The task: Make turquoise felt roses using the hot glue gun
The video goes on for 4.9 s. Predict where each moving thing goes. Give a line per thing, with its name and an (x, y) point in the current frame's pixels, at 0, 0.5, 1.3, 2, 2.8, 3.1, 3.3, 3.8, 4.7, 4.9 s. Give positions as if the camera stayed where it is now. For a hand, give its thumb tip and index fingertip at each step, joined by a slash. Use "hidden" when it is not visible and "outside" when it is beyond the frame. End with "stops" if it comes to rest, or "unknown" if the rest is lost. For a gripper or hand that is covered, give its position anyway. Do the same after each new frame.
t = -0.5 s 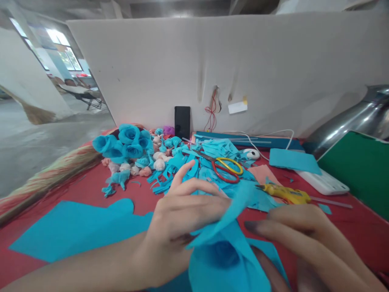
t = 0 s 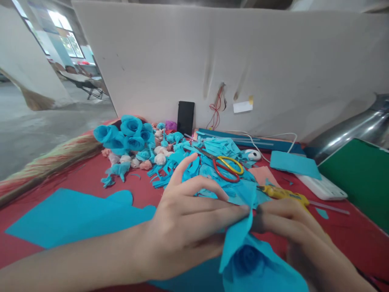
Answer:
turquoise felt rose on a wire stem: (250, 253) (220, 193) (210, 179) (215, 181) (222, 185) (225, 184) (226, 184) (225, 180) (256, 267) (241, 233)
left hand: (232, 224)/(247, 229) (257, 227)/(263, 217) (228, 205)/(227, 207) (243, 220)/(225, 220) (246, 219)/(211, 210) (244, 216)/(223, 213) (240, 211)/(232, 216) (242, 211)/(236, 209) (228, 221)/(245, 228) (240, 227)/(242, 219)
right hand: (266, 246)/(245, 227) (268, 225)/(279, 190) (240, 225)/(226, 226) (238, 225)/(235, 243) (240, 229)/(235, 243) (244, 231)/(240, 251) (243, 227)/(242, 258) (235, 225)/(227, 231) (240, 217)/(223, 202) (240, 218)/(229, 212)

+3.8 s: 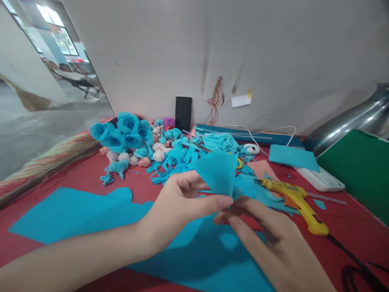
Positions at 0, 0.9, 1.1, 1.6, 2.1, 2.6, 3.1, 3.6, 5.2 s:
turquoise felt rose on a wire stem: (219, 173) (248, 255) (235, 223) (221, 181) (210, 173) (208, 173) (214, 172) (220, 185) (214, 177)
left hand: (235, 202)/(229, 200) (222, 212)/(238, 218) (233, 217)/(235, 210) (241, 211)/(220, 202) (226, 191)/(198, 190) (227, 193)/(193, 192) (228, 194)/(193, 197) (237, 214)/(211, 215) (232, 193)/(209, 205)
right hand: (229, 216)/(222, 222) (235, 209)/(217, 194) (234, 209)/(223, 203) (235, 212)/(238, 227) (236, 211)/(231, 225) (234, 211)/(222, 221) (230, 219)/(215, 222) (226, 217)/(222, 223) (318, 201)/(319, 202)

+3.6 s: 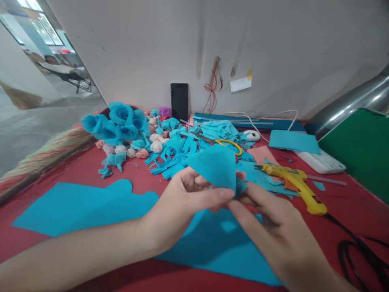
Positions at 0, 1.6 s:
turquoise felt rose on a wire stem: (219, 168) (212, 159)
left hand: (237, 195)/(209, 198) (232, 174)/(207, 189)
right hand: (226, 200)/(222, 206) (320, 181)/(321, 182)

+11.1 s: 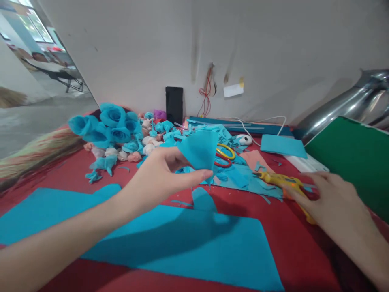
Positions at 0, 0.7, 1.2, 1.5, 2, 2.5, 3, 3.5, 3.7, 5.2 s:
turquoise felt rose on a wire stem: (201, 151) (201, 161) (197, 156) (198, 159) (204, 160) (217, 154) (210, 163) (210, 164) (206, 159) (207, 168)
left hand: (212, 176)/(206, 177) (219, 199)/(210, 192) (208, 189)/(204, 184) (217, 188)/(218, 191) (226, 198)/(227, 191) (233, 194)/(240, 178) (230, 203)/(239, 187) (224, 190)/(238, 193) (220, 186)/(223, 208) (223, 208)/(226, 201)

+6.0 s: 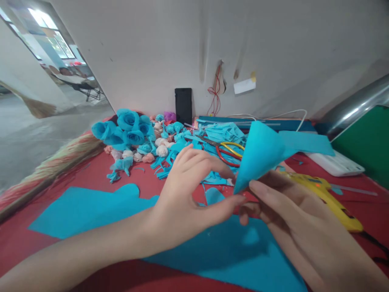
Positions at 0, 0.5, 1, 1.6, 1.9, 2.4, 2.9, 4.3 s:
turquoise felt rose on a wire stem: (258, 154) (254, 162) (253, 161) (253, 162) (245, 161) (250, 159) (250, 163) (249, 160)
left hand: (242, 194)/(231, 185) (232, 190)/(227, 194) (224, 182)/(230, 193) (226, 187)/(227, 198) (213, 172)/(215, 191) (232, 187)/(233, 193) (231, 185)/(232, 194) (217, 171)/(209, 187)
right hand: (243, 185)/(246, 185) (237, 183)/(235, 188) (240, 183)/(241, 186) (238, 185)/(244, 194) (240, 183)/(246, 193) (241, 181)/(242, 185) (235, 188)/(238, 187) (237, 182)/(241, 191)

